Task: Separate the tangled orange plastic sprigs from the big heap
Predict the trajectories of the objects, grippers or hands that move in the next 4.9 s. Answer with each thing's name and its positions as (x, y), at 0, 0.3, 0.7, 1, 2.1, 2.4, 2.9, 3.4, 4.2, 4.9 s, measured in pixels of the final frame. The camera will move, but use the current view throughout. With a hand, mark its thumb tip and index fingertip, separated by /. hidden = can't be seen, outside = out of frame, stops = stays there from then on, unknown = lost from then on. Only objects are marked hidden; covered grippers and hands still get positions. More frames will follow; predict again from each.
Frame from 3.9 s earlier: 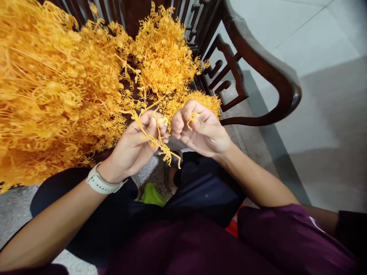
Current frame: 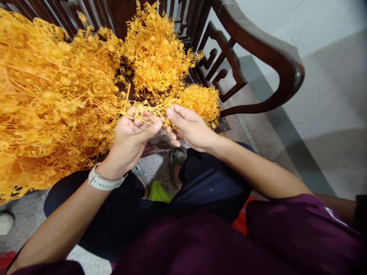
branched orange plastic sprig: (143, 111) (142, 110) (144, 105) (134, 120) (141, 117) (142, 118) (149, 117) (151, 110) (151, 103) (242, 16)
left hand: (168, 124)/(149, 117) (166, 121)/(147, 114) (146, 106)/(142, 105) (144, 118)/(139, 111) (139, 114)/(143, 114) (142, 113)/(142, 114) (150, 115)/(146, 118) (166, 119)/(165, 118) (164, 121)/(163, 117) (159, 119)/(160, 118)
right hand: (163, 109)/(168, 120) (163, 115)/(166, 119) (162, 127)/(169, 132) (164, 142)/(169, 144) (216, 86)/(217, 83) (218, 85)/(217, 79) (217, 86)/(215, 77) (205, 86)/(204, 86) (171, 119)/(173, 120) (270, 41)/(250, 54)

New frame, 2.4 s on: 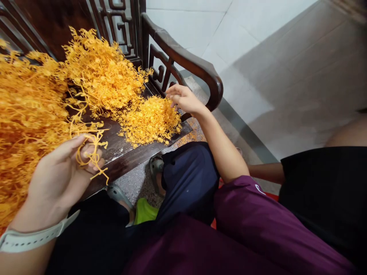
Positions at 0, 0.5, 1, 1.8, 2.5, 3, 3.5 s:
branched orange plastic sprig: (91, 147) (99, 144) (100, 137) (96, 130) (148, 56) hidden hidden
left hand: (91, 141)/(88, 144) (100, 141)/(95, 146) (116, 143)/(119, 141) (116, 145)/(116, 140) (111, 143)/(114, 141) (121, 145)/(122, 145) (99, 134)/(96, 123)
right hand: (169, 98)/(167, 94) (168, 100)/(164, 92) (153, 103)/(154, 102) (120, 143)/(128, 141) (171, 74)/(167, 81) (223, 58)/(221, 58) (170, 75)/(171, 83)

